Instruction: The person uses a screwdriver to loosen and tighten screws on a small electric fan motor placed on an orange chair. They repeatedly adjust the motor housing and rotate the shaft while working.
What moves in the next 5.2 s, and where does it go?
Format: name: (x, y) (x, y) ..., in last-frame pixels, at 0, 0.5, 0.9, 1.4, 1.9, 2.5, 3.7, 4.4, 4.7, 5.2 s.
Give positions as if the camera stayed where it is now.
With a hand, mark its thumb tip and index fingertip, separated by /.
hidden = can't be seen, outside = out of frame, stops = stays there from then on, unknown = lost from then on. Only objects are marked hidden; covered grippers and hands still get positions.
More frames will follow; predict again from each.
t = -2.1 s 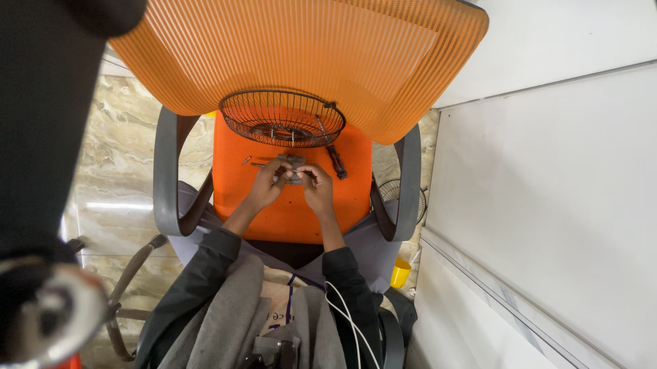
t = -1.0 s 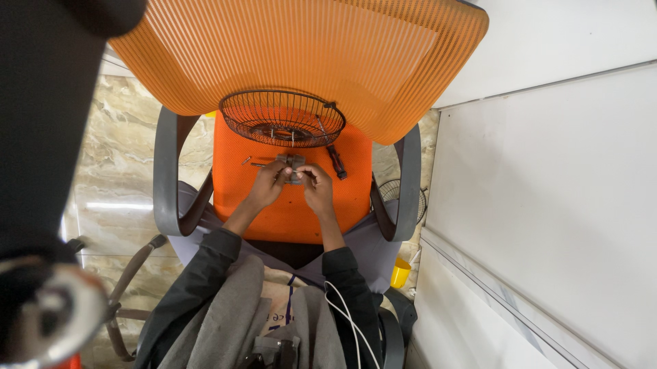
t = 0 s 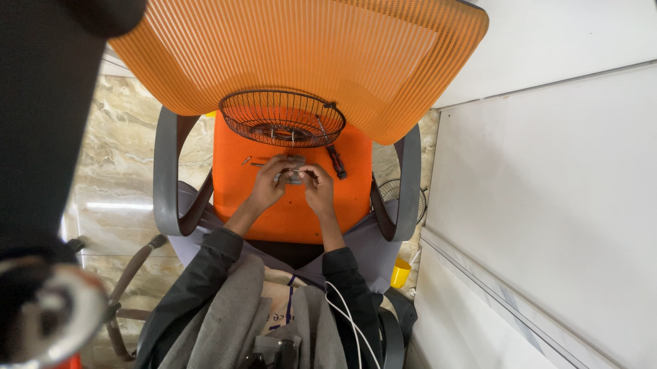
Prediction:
long thin silver screw: hidden hidden hidden (293, 172) (291, 172) (289, 171) (294, 171) (295, 167) (304, 164) (299, 161)
left hand: (290, 173)/(295, 166) (290, 171)/(292, 167) (291, 173)/(291, 170) (289, 171)/(290, 172) (286, 172)/(287, 169) (283, 172)/(284, 166) (282, 167)/(285, 163) (274, 166)/(274, 161) (272, 167)/(272, 161) (277, 163)/(282, 156)

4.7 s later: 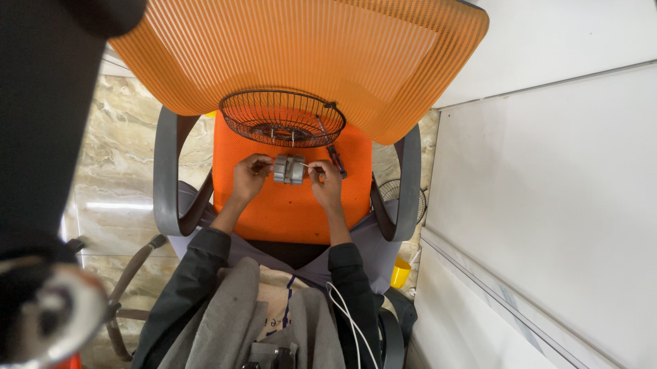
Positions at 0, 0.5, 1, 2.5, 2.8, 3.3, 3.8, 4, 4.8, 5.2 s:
left hand: (271, 167)/(271, 161) (276, 162)/(282, 156) (282, 154)/(283, 150) (278, 153)/(285, 149) (279, 155)/(285, 149) (281, 156)/(285, 150) (281, 158)/(287, 150) (280, 156)/(286, 149) (276, 154)/(279, 146) (276, 159)/(283, 150)
right hand: (310, 168)/(310, 166) (305, 167)/(305, 165) (307, 158)/(303, 157) (306, 161)/(296, 155) (304, 163)/(295, 155) (303, 162)/(293, 156) (303, 160)/(295, 148) (301, 161)/(295, 152) (298, 168)/(290, 155) (299, 166)/(290, 157)

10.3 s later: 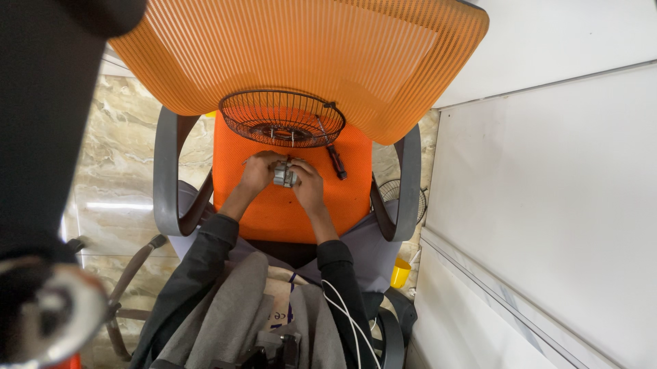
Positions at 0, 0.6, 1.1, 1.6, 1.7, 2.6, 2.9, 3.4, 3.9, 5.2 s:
left hand: (274, 162)/(283, 157) (278, 161)/(281, 153) (279, 162)/(283, 156) (277, 161)/(282, 156) (277, 159)/(283, 155) (276, 159)/(282, 154) (280, 162)/(283, 155) (276, 161)/(283, 157) (276, 164)/(281, 158) (299, 188)/(281, 155)
right hand: (299, 174)/(291, 169) (300, 173)/(291, 169) (300, 171)/(291, 167) (297, 163)/(295, 155) (297, 163)/(296, 155) (295, 162)/(291, 157) (294, 164)/(291, 159) (294, 166)/(292, 164) (296, 167)/(293, 165) (331, 164)/(340, 157)

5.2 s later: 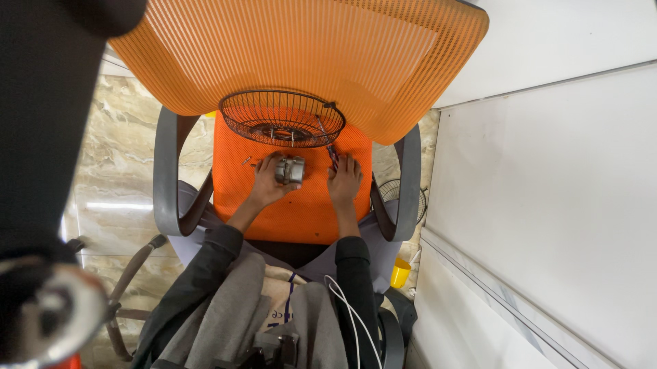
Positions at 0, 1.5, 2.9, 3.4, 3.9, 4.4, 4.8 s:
screwdriver with dark red handle: (332, 153) (327, 177) (330, 166) (326, 162) stops
left hand: (300, 188)/(282, 155) (285, 185)/(272, 154) (286, 185)/(275, 157) (287, 183)/(269, 152) stops
right hand: (332, 164)/(341, 158) (345, 188)/(340, 176) (354, 168)/(356, 158) (346, 166)/(354, 155) (348, 163)/(353, 155) (344, 160)/(350, 156) (341, 164)/(352, 152)

